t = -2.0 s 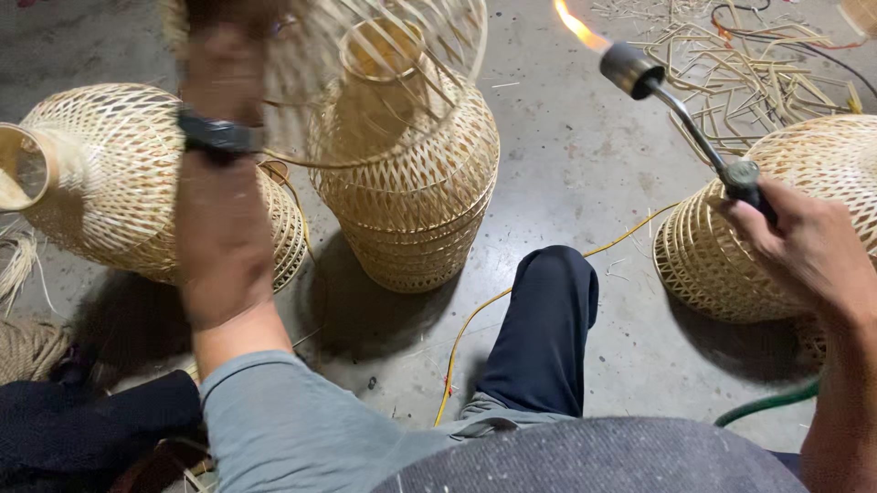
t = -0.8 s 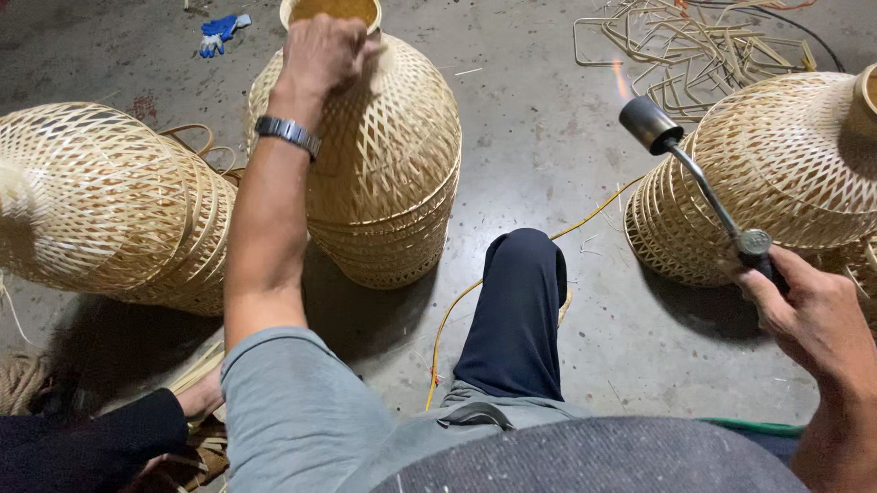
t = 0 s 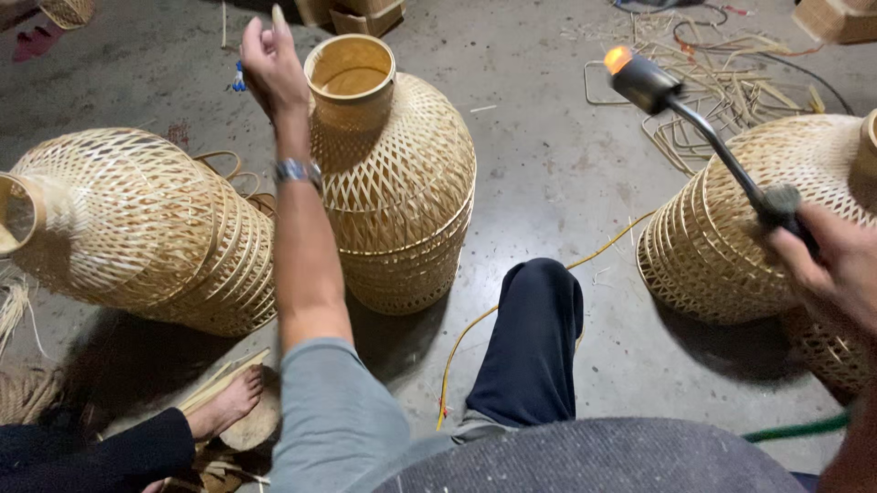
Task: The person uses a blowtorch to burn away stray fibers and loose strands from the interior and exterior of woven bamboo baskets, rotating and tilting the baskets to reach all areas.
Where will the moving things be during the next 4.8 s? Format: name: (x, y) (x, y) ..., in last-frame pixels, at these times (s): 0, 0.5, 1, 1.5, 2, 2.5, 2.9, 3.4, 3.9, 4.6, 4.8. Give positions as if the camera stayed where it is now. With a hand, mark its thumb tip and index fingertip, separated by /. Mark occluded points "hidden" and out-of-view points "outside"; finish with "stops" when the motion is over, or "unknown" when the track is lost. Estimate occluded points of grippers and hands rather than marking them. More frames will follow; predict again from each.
gas blowtorch: (714, 141) (501, 67) (434, 84) (413, 116) (443, 76) (713, 163) outside outside outside outside outside
woven bamboo basket: (381, 148) (386, 165) (384, 165) (383, 160) (389, 156) (395, 155) (347, 144) stops
woven bamboo basket: (814, 185) (814, 185) (814, 185) (814, 185) (814, 185) (814, 185) (814, 185) (814, 185) (822, 173) (753, 190) (687, 257)
left hand: (279, 14)/(279, 42) (378, 200)/(346, 186) (385, 234)/(359, 216) (384, 233)/(367, 220) (392, 242)/(377, 228) (454, 251)/(440, 230) (614, 251)/(620, 226) (837, 146)/(786, 142) (818, 115)/(791, 130) (650, 128)/(656, 133) (618, 199)/(624, 200)
right hand: (769, 235)/(762, 221) (557, 120)/(571, 134) (487, 122)/(511, 130) (483, 153)/(503, 148) (506, 133)/(519, 124) (761, 250)/(770, 234) outside outside outside outside outside

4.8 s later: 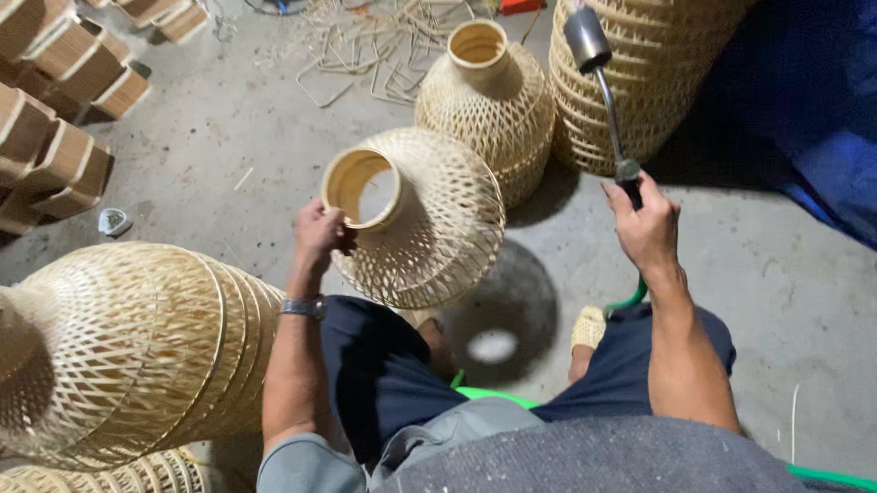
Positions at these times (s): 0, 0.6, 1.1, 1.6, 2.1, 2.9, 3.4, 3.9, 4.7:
gas blowtorch: (608, 110) (604, 121) (595, 128) (593, 137) (513, 208) (479, 222) (504, 222) (505, 202) (454, 217)
woven bamboo basket: (411, 215) (486, 270) (489, 282) (491, 268) (374, 151) (324, 116) (327, 116) (335, 124) (296, 130)
left hand: (341, 211)/(348, 206) (478, 255)/(470, 236) (504, 276)/(505, 277) (497, 257)/(497, 259) (383, 197)/(384, 199) (345, 194)/(335, 197) (289, 176)/(294, 176) (279, 181)/(286, 165) (260, 198)/(265, 177)
right hand: (611, 187)/(622, 170) (611, 193)/(624, 185) (608, 203)/(621, 190) (612, 211)/(624, 199) (593, 273)/(581, 254) (548, 288)/(542, 262) (560, 285)/(559, 261) (538, 281)/(539, 261) (507, 279)/(502, 260)

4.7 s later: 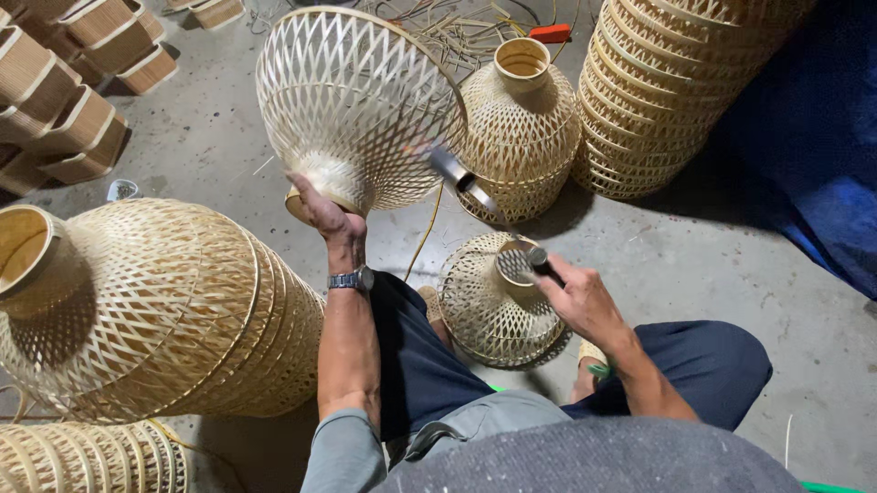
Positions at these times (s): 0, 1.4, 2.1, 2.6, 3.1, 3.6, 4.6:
gas blowtorch: (495, 212) (505, 194) (490, 212) (511, 192) (500, 216) (527, 192) (545, 189)
woven bamboo basket: (356, 112) (350, 97) (333, 91) (371, 99) (360, 90) (374, 91) (365, 90)
right hand: (538, 278)/(535, 260) (540, 261)/(537, 240) (537, 263)/(536, 246) (545, 270)/(542, 256) (555, 271)/(549, 258) (555, 274)/(550, 257) (565, 269)/(565, 253)

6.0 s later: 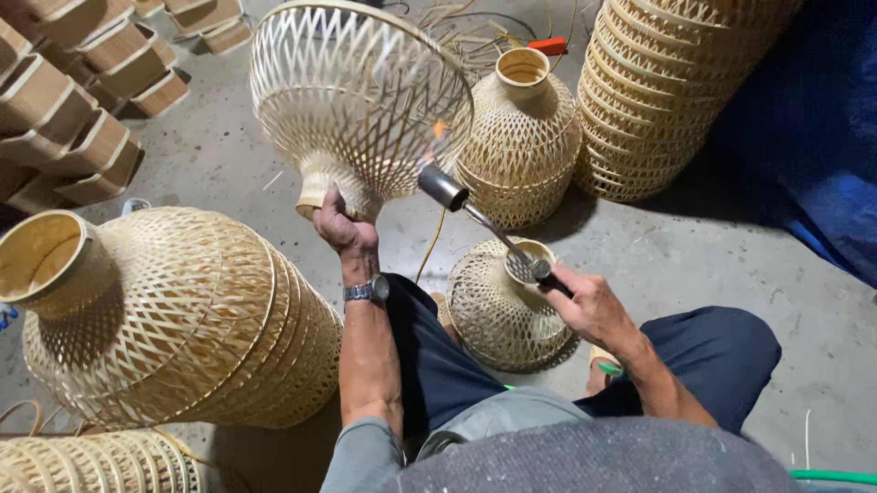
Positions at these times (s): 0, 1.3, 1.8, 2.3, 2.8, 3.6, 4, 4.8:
gas blowtorch: (495, 230) (492, 212) (523, 183) (507, 192) (490, 203) (515, 175) (570, 116) (545, 104)
woven bamboo basket: (360, 107) (351, 113) (351, 105) (350, 103) (337, 90) (375, 83) (380, 86) (392, 88)
left hand: (321, 187)/(322, 171) (315, 193)/(317, 176) (314, 188)/(314, 170) (325, 183)/(318, 166) (357, 204)/(359, 179) (374, 193)/(378, 187) (374, 199)/(373, 190) (374, 188)/(364, 195)
right hand: (549, 286)/(543, 265) (543, 270)/(535, 247) (565, 248)/(559, 230) (550, 271)/(544, 255) (552, 266)/(540, 250) (602, 236)/(579, 226) (645, 170)/(628, 169) (641, 133)/(631, 114)

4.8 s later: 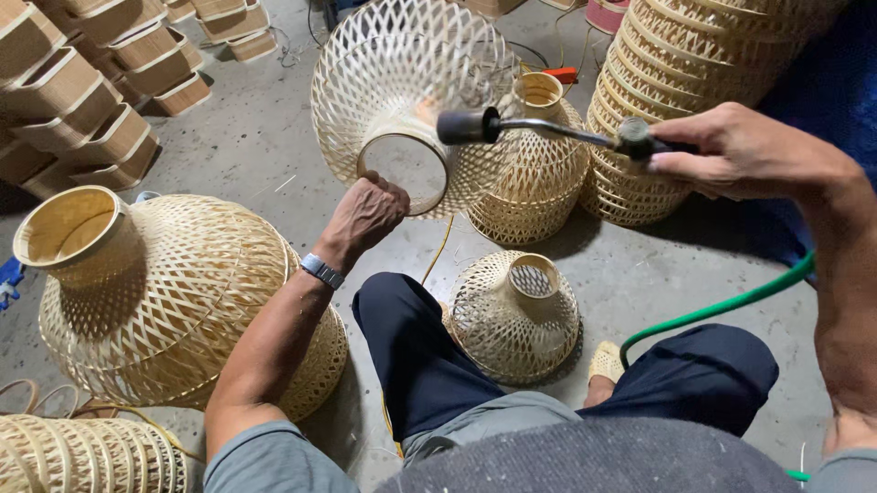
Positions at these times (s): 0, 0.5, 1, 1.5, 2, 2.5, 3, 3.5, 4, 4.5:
gas blowtorch: (562, 130) (671, 88) (655, 79) (651, 152) (617, 169) (576, 168) (587, 134) (647, 104) (595, 105) (637, 109)
woven bamboo basket: (415, 107) (447, 157) (440, 154) (392, 120) (386, 111) (396, 105) (399, 119) (422, 182) (442, 169) (477, 204)
left hand: (389, 200)/(380, 206) (375, 211)/(381, 204) (356, 205)/(358, 197) (332, 195)/(335, 180) (330, 184)/(333, 170) (336, 175)/(337, 162) (334, 162)/(335, 161) (322, 171)/(326, 162) (353, 191)/(360, 185) (438, 232)/(448, 225)
right hand: (652, 162)/(642, 144) (764, 146)/(758, 154) (737, 145)/(724, 153) (718, 196)/(717, 209) (694, 218)/(684, 215) (666, 214)/(648, 202) (672, 193)/(658, 180) (735, 162)/(715, 164) (673, 167)/(656, 158) (619, 198)/(648, 205)

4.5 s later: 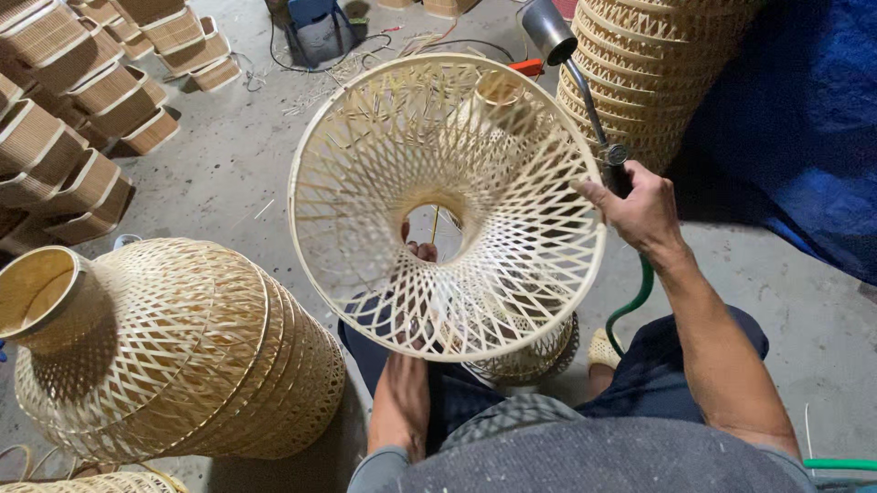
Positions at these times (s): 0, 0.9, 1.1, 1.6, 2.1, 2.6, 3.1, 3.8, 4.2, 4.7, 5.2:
gas blowtorch: (586, 99) (537, 156) (498, 169) (584, 151) (585, 212) (550, 225) (508, 174) (495, 148) (482, 163) (458, 233) (548, 207)
woven bamboo basket: (447, 208) (493, 198) (487, 178) (446, 162) (404, 143) (398, 133) (419, 134) (440, 132) (447, 125) (438, 119) (382, 117)
left hand: (412, 240)/(422, 232) (390, 245)/(367, 218) (381, 234)/(354, 208) (361, 235)/(324, 205) (335, 234)/(290, 204) (317, 219)/(278, 201) (331, 227)/(292, 207) (339, 221)/(304, 201) (337, 217)/(299, 197) (317, 202)/(282, 183) (280, 189)/(242, 171)
right hand: (581, 187)/(610, 190) (596, 209)/(601, 204) (544, 233)/(546, 220) (597, 230)/(611, 226) (608, 282)/(621, 273) (584, 284)/(589, 268) (542, 230)/(552, 218) (538, 206)/(544, 196) (526, 219)/(525, 223) (536, 278)/(520, 260) (600, 268)/(600, 254)

